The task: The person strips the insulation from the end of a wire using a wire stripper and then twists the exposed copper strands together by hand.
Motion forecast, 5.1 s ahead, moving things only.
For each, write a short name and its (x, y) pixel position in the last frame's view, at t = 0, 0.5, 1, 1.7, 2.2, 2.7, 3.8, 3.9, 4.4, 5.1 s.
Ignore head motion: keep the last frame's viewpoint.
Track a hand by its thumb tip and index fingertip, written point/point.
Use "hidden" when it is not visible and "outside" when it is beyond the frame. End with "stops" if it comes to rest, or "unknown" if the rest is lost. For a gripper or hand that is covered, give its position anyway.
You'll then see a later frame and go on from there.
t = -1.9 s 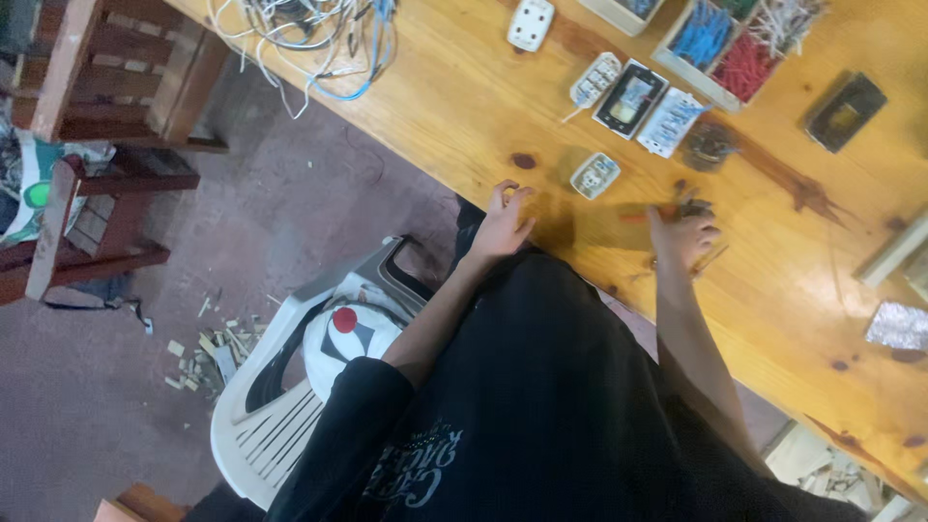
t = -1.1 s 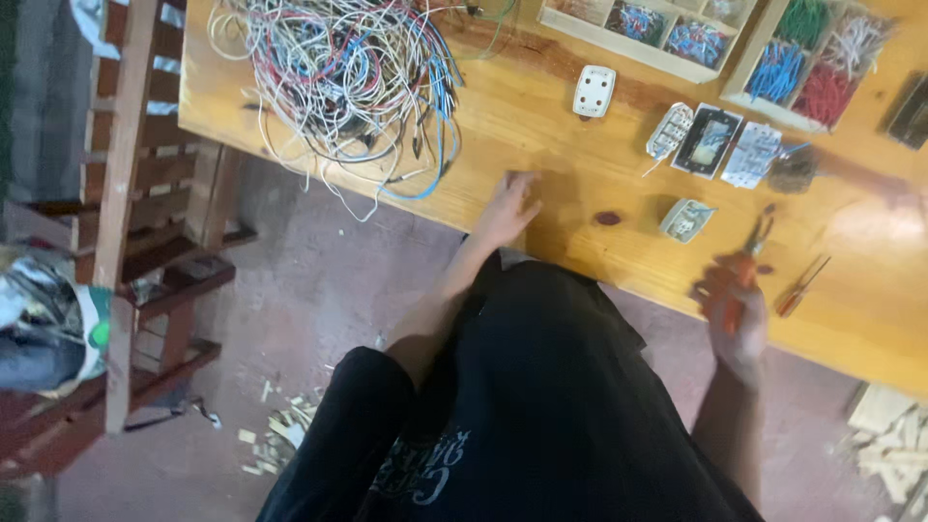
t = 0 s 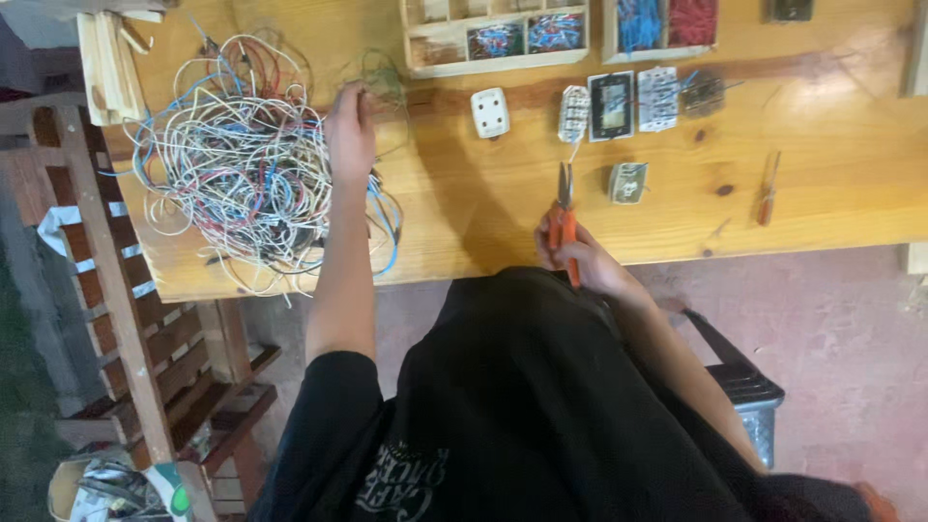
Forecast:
orange-handled cutting shears: (567, 220) (483, 178) (424, 152) (416, 159) (421, 166) (429, 173) (434, 176) (435, 177) (435, 193) (436, 188)
loose coil of green wire: (380, 90) (388, 107) (363, 92) (353, 92) (358, 96) (360, 98) (373, 101) (376, 101) (394, 112) (408, 117)
left hand: (365, 98)/(365, 89) (370, 130)/(378, 126) (384, 123)/(389, 131) (391, 134)/(390, 145) (399, 143)/(397, 154) (405, 149)/(401, 159) (412, 151)/(407, 167) (414, 154)/(410, 169) (415, 178)/(425, 135) (429, 167)/(435, 173)
right hand: (558, 260)/(546, 230) (482, 201)/(479, 190) (409, 173)/(425, 158) (409, 182)/(415, 178) (407, 185)/(425, 186) (417, 197)/(429, 197) (423, 196)/(433, 197) (427, 198)/(434, 199) (435, 213)/(444, 221) (427, 213)/(426, 214)

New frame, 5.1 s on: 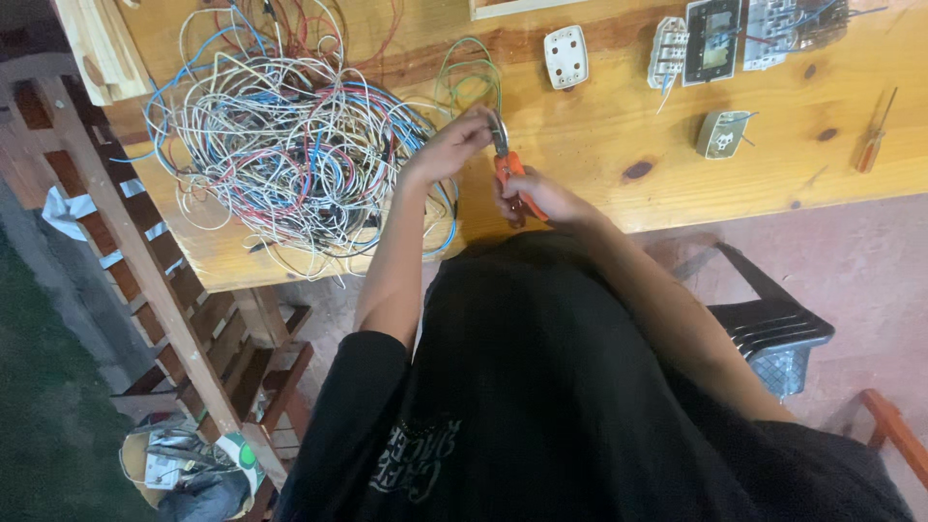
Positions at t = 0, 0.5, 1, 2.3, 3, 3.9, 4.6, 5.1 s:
orange-handled cutting shears: (508, 162) (508, 156) (511, 150) (581, 136) (766, 193) (801, 263) (722, 265) (712, 257)
loose coil of green wire: (470, 75) (473, 66) (471, 66) (465, 110) stops
short piece of green wire: hidden hidden hidden hidden (686, 213) (738, 269) (692, 285) (709, 256)
left hand: (495, 135)/(502, 142) (495, 126)/(485, 143) (495, 127)/(491, 131) (423, 88)/(400, 59) (676, 215)/(677, 208) (732, 279)/(732, 273) (713, 279)/(702, 275) (706, 265)/(689, 263)
right hand: (500, 193)/(496, 192) (495, 179)/(501, 190) (497, 170)/(506, 178) (526, 143)/(553, 137) (699, 220)/(727, 207) (772, 295)/(790, 264) (710, 293)/(714, 254) (696, 288)/(708, 262)

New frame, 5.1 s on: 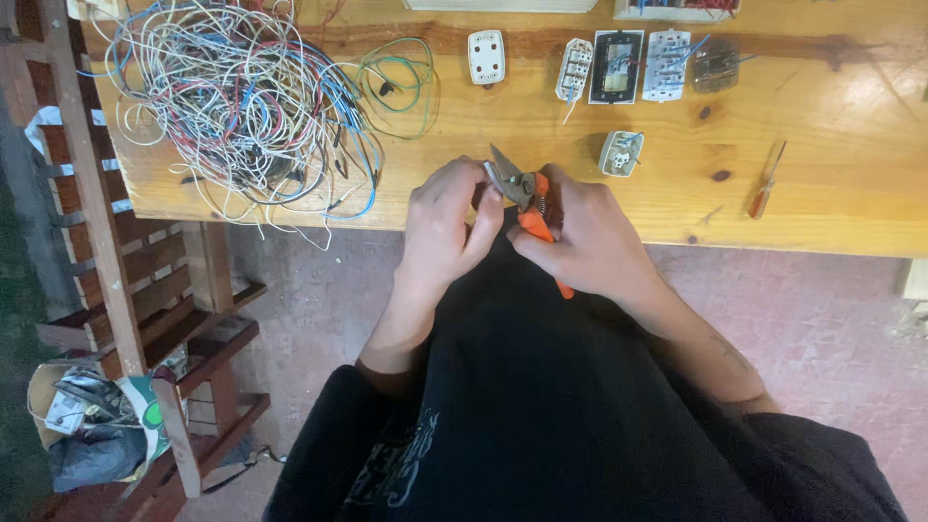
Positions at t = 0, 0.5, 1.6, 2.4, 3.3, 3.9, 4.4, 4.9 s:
left hand: (495, 185)/(494, 192) (503, 185)/(502, 192) (496, 189)/(499, 204) (502, 172)/(505, 180) (495, 173)/(499, 198) (507, 174)/(499, 178) (495, 181)/(501, 193) (504, 181)/(505, 207)
right hand: (513, 228)/(531, 210) (526, 228)/(541, 216) (521, 229)/(537, 217) (528, 216)/(548, 199) (532, 218)/(551, 201) (525, 212)/(543, 201) (525, 223)/(540, 212) (524, 227)/(542, 201)

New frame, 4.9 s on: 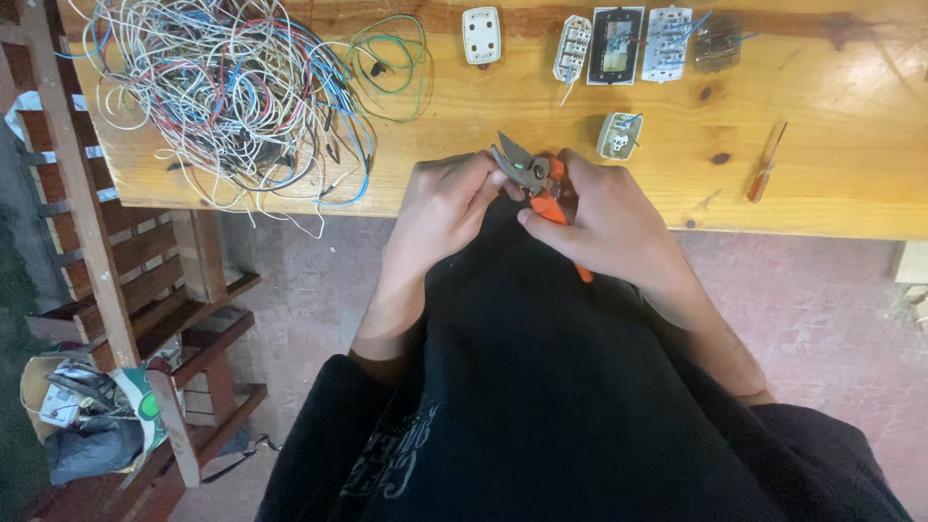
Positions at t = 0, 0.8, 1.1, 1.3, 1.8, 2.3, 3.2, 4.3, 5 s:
orange-handled cutting shears: (544, 186) (571, 186) (596, 190) (632, 174) (659, 211) (676, 218) (585, 236) (590, 225) (589, 220)
short piece of green wire: (512, 168) (533, 171) (535, 163) (527, 169) (562, 208) (576, 232) (534, 215) (537, 221) (536, 211)
left hand: (505, 164)/(506, 191) (522, 174)/(539, 202) (520, 172)/(544, 198) (515, 177)/(540, 204) (552, 213)/(562, 233) (563, 235)/(580, 265) (530, 224)/(533, 234) (549, 239)/(545, 242) (542, 227)/(531, 232)
right hand: (525, 212)/(543, 185) (543, 212)/(559, 195) (570, 215)/(575, 204) (558, 212)/(585, 181) (568, 227)/(613, 197) (586, 222)/(626, 216) (564, 262)/(596, 246) (573, 248)/(604, 227) (574, 250)/(595, 222)

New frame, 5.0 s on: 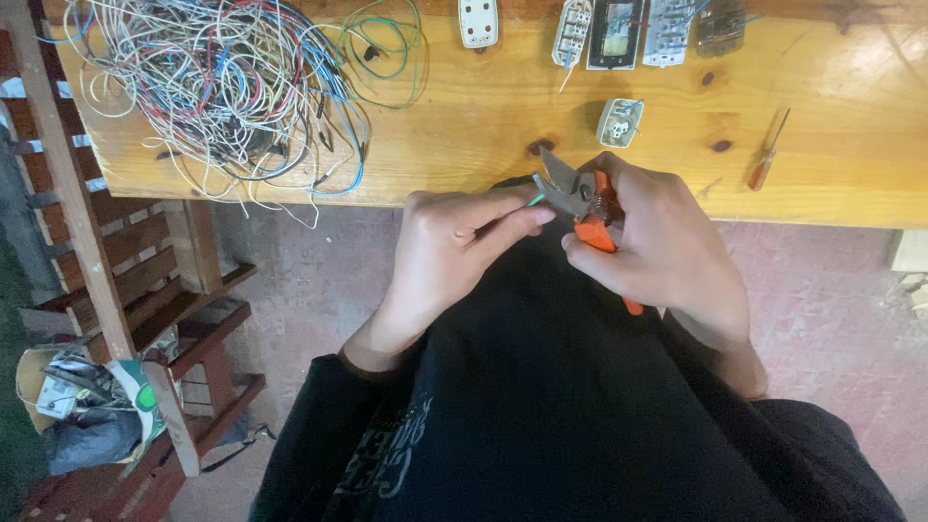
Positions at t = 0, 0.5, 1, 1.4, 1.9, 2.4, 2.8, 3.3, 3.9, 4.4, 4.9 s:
orange-handled cutting shears: (590, 209) (583, 208) (587, 204) (588, 199) (588, 189) (603, 193) (613, 200) (626, 212) (612, 211) (605, 211) (596, 208)
short piece of green wire: (536, 200) (535, 200) (541, 195) (544, 189) (555, 167) (557, 185) (560, 197) (564, 215) (572, 186) (568, 176) (563, 170)
left hand: (543, 216)/(531, 222) (546, 216)/(529, 216) (553, 214)/(537, 211) (554, 206)/(540, 207) (554, 189)/(545, 186) (547, 191)/(546, 192) (551, 204)/(547, 202) (556, 219)/(550, 215) (576, 192)/(580, 183) (564, 189)/(567, 182) (554, 186)/(555, 184)
right hand: (575, 240)/(596, 211) (570, 237)/(601, 220) (574, 234)/(603, 213) (577, 229)/(600, 209) (577, 213)/(613, 209) (597, 212)/(626, 182) (610, 220)/(632, 185) (604, 199)/(636, 187) (577, 237)/(578, 227) (570, 246)/(569, 235) (561, 238)/(561, 222)

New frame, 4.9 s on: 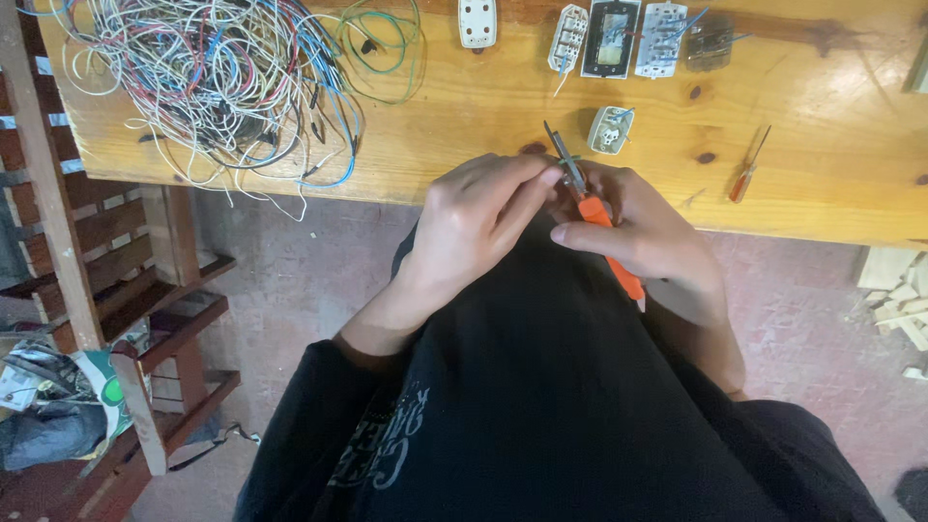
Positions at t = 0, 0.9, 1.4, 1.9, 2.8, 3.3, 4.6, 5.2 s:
orange-handled cutting shears: (590, 204) (591, 204) (586, 201) (588, 206) (589, 204) (581, 199) (638, 185) (695, 211)
short piece of green wire: (561, 162) (561, 163) (558, 162) (559, 169) (561, 168) (554, 165) (570, 168) (605, 204)
left hand: (552, 178)/(552, 177) (549, 171)/(553, 180) (550, 175)/(549, 183) (546, 175)/(548, 183) (547, 178)/(545, 202) (543, 172)/(541, 197) (553, 170)/(554, 198) (598, 209)/(596, 231)
right hand: (554, 232)/(554, 218) (556, 232)/(556, 230) (555, 226)/(558, 223) (554, 236)/(554, 231) (555, 232)/(565, 233) (550, 224)/(571, 230) (585, 210)/(590, 183) (617, 189)/(665, 197)

